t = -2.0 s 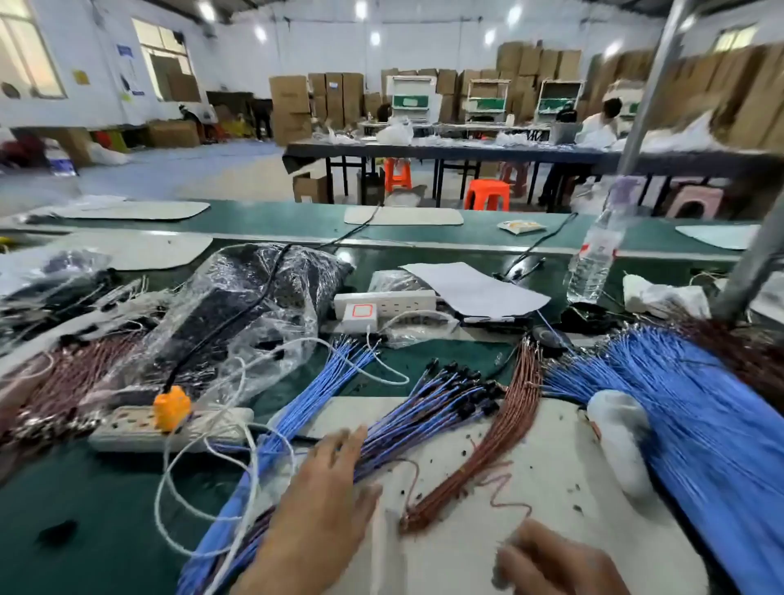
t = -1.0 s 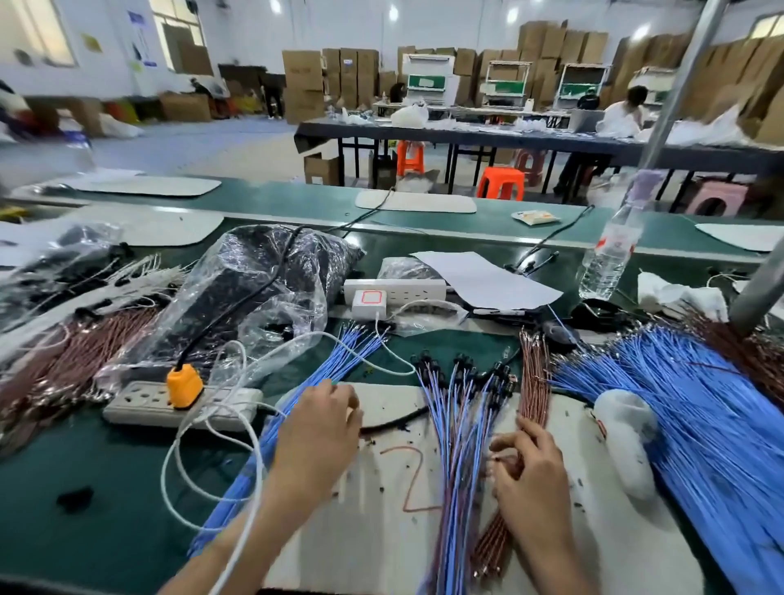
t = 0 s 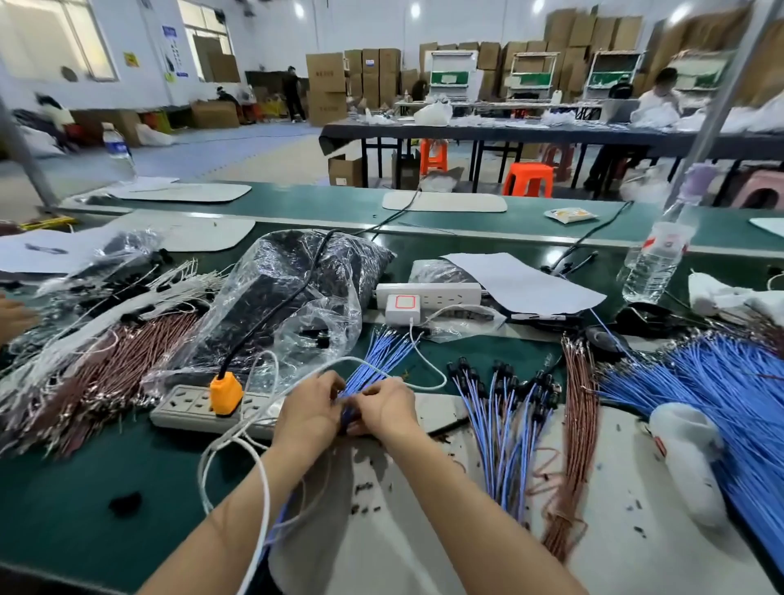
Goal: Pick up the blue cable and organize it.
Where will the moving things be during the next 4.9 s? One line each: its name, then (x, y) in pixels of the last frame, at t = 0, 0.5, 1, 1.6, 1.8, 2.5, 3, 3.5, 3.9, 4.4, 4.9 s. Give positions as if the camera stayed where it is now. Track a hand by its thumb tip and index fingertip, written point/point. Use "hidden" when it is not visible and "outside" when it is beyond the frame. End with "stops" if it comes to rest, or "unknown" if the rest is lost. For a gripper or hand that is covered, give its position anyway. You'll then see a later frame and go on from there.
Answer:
single blue cable: hidden hidden hidden hidden hidden hidden (393, 335) (411, 385) (554, 377) (608, 324) (631, 382)
small black connector: hidden hidden hidden hidden hidden hidden hidden hidden hidden (507, 391) (494, 403)
left hand: (344, 394)/(342, 384) (343, 395)/(351, 391) (348, 401)/(354, 389) (345, 402)/(351, 387) (348, 402)/(353, 387) (350, 397)/(355, 382) (357, 388)/(352, 398) (321, 346)/(324, 344) (317, 343)/(320, 338) (507, 405)/(514, 392) (501, 412)/(503, 395)
right hand: (351, 404)/(352, 407) (350, 394)/(367, 387) (357, 387)/(371, 379) (358, 396)/(362, 394) (351, 393)/(357, 392) (367, 386)/(366, 382) (411, 318)/(407, 320) (405, 425)/(416, 442) (560, 389)/(569, 418) (584, 345)/(551, 355) (576, 365)/(548, 379)

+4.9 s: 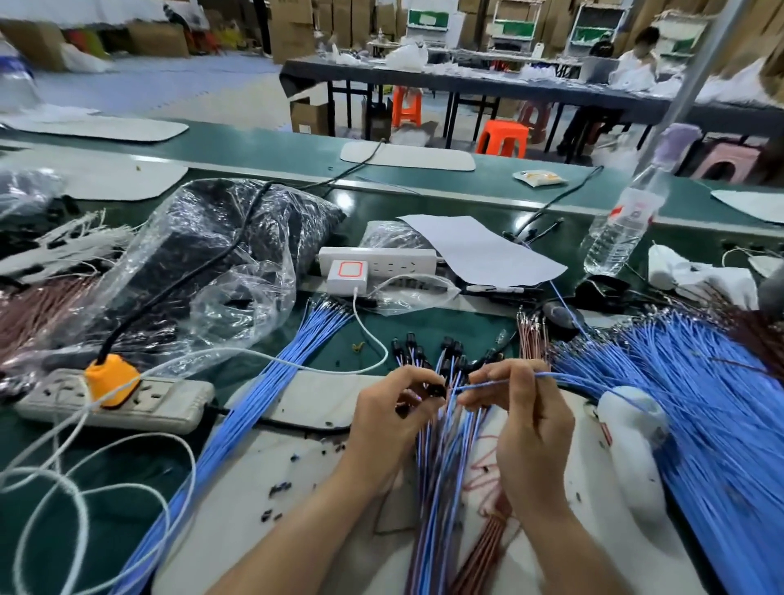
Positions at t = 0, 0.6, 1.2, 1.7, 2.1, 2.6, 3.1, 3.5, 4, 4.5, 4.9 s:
single blue cable: (582, 380) (580, 411) (579, 425) (575, 440) (458, 329) (379, 359) (368, 354) (370, 351) (374, 346) stops
small black connector: (435, 391) (433, 395) (440, 400) (436, 384) (571, 356) (442, 392) (439, 394) (438, 395) (418, 397) stops
left hand: (442, 401)/(444, 383) (445, 401)/(443, 385) (443, 407)/(449, 386) (424, 398)/(435, 389) (301, 343)/(310, 321) (443, 394)/(449, 365) (427, 395)/(428, 385) (429, 394)/(428, 386) (440, 395)/(442, 377) stops
right hand: (523, 358)/(491, 373) (493, 370)/(464, 383) (475, 369)/(452, 384) (445, 378)/(436, 371) (577, 357)/(564, 355) (433, 392)/(435, 377) (430, 398)/(438, 384) (430, 400)/(436, 384) (457, 378)/(480, 366) (516, 388)/(527, 398) (522, 389)/(530, 401)

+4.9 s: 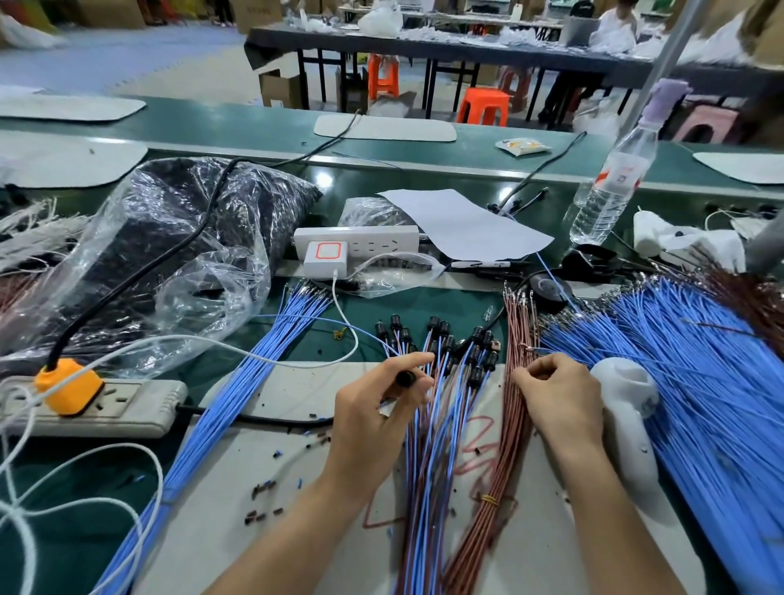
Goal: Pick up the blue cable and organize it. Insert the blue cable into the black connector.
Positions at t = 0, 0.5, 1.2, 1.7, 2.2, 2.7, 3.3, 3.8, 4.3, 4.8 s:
bundle of brown cables: (511, 442) (511, 442) (511, 442) (511, 442) (511, 442) (498, 446) (511, 432) (483, 477) stops
single blue cable: (355, 328) (358, 328) (360, 327) (344, 322) (355, 328) (369, 344) (372, 341) (362, 332) stops
small black connector: (405, 378) (408, 379) (411, 383) (367, 354) (411, 388) (444, 451) (447, 457) (422, 395) (414, 389) (416, 390)
single brown cable: hidden hidden (421, 348) (407, 377) (466, 355) (521, 355) (557, 347) (561, 326) (555, 316) (557, 408)
left hand: (428, 373)/(434, 352) (431, 374)/(435, 353) (433, 379)/(442, 363) (391, 349)/(396, 332) (432, 382)/(438, 374) (471, 450)/(487, 439) (478, 464)/(489, 451) (441, 392)/(450, 377) (432, 389)/(438, 365) (430, 393)/(439, 355)
right hand: (514, 364)/(523, 376) (516, 357)/(522, 366) (442, 370)/(446, 368) (418, 412)/(428, 419) (462, 355)/(456, 368) (531, 330)/(513, 332) (556, 336)/(550, 321) (548, 327)/(539, 319) (512, 335)/(498, 328) (473, 356)/(459, 340)

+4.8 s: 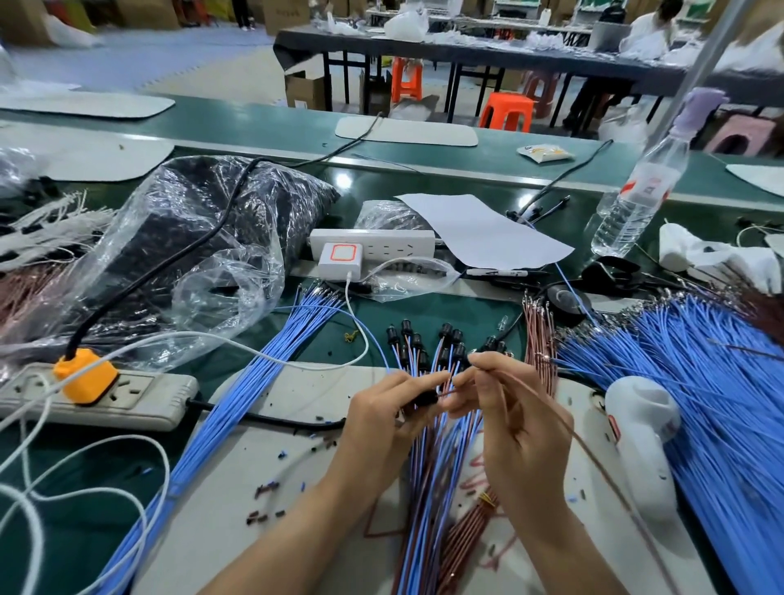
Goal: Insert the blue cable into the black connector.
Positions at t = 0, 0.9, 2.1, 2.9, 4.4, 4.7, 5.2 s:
small black connector: (424, 399) (426, 399) (425, 382) (422, 388) (411, 378) (421, 385) (410, 380)
single brown cable: (570, 429) (577, 426) (561, 433) (532, 442) (567, 443) (568, 437) (572, 401)
left hand: (438, 402)/(448, 365) (449, 406)/(440, 391) (430, 389)/(437, 363) (430, 398)/(435, 377) (418, 385)/(427, 361) (424, 390)/(435, 367) (422, 390)/(421, 371)
right hand: (484, 369)/(470, 351) (467, 366)/(454, 360) (448, 375)/(441, 370) (433, 385)/(437, 393) (481, 349)/(498, 410) (471, 374)/(497, 413) (516, 352)/(512, 356)

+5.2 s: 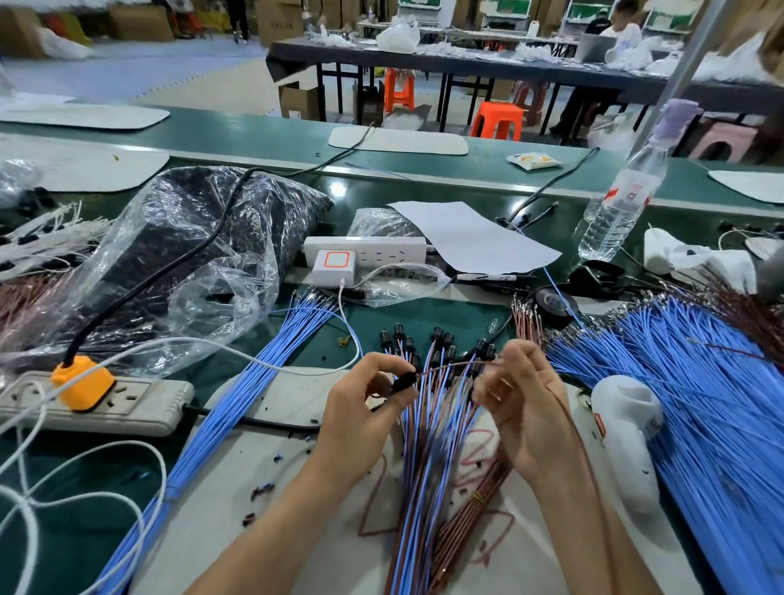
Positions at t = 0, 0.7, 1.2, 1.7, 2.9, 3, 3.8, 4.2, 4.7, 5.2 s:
single blue cable: (353, 334) (337, 329) (341, 329) (332, 325) (364, 330) (362, 336) (354, 338) (357, 339) (362, 341) (364, 336)
small black connector: (403, 382) (377, 358) (381, 353) (363, 346) (427, 391) (427, 390) (429, 392) (427, 389) (426, 392) (425, 379)
single brown cable: (557, 399) (406, 421) (405, 408) (400, 423) (463, 503) (462, 508) (471, 532) (472, 533) (476, 537) (474, 531)
left hand: (415, 392)/(413, 373) (393, 365)/(384, 355) (387, 363)/(398, 346) (370, 351)/(380, 335) (432, 398)/(432, 371) (431, 396)/(432, 374) (437, 396)/(430, 378) (437, 398)/(430, 376) (439, 397)/(429, 376) (422, 393)/(423, 362)
right hand: (503, 352)/(499, 357) (410, 461)/(425, 460) (407, 417)/(415, 431) (416, 482)/(421, 488) (422, 408)/(426, 395) (420, 408)/(424, 396) (419, 405)/(422, 394) (419, 405)/(420, 391) (419, 401)/(423, 395) (420, 389)/(428, 367)

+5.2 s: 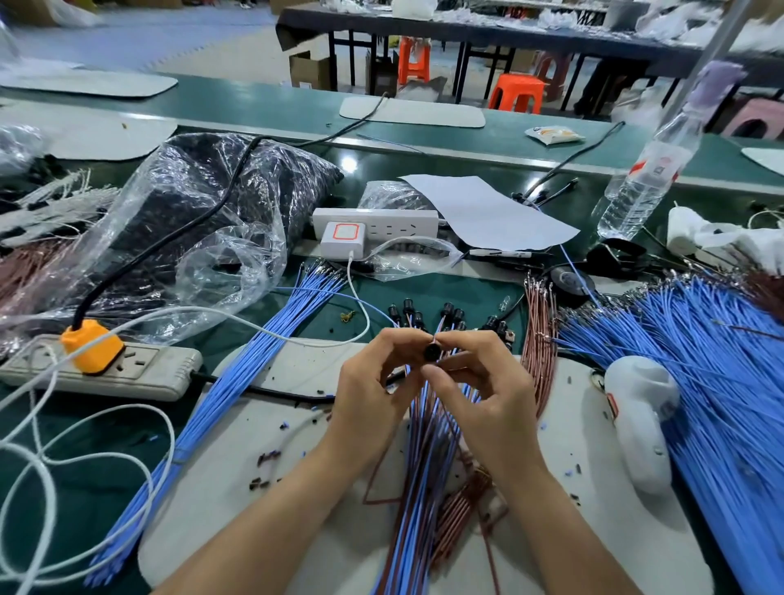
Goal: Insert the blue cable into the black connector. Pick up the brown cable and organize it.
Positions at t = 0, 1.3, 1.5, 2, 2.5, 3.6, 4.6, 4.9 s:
small black connector: (432, 352) (446, 356) (448, 355) (441, 354) (437, 356) (437, 360) (442, 357) (436, 361)
single brown cable: (478, 503) (472, 480) (473, 478) (481, 501) (480, 480) (485, 509) (491, 506) (491, 508)
left hand: (429, 366)/(431, 335) (435, 365)/(440, 357) (429, 369)/(440, 362) (427, 358)/(436, 327) (435, 357)/(442, 340) (435, 363)/(438, 348) (427, 361)/(426, 349) (422, 362)/(429, 349)
right hand: (427, 362)/(436, 340) (439, 361)/(446, 349) (440, 361)/(448, 349) (437, 362)/(444, 348) (435, 369)/(436, 353) (433, 368)/(435, 361) (437, 359)/(446, 347) (429, 368)/(437, 350)

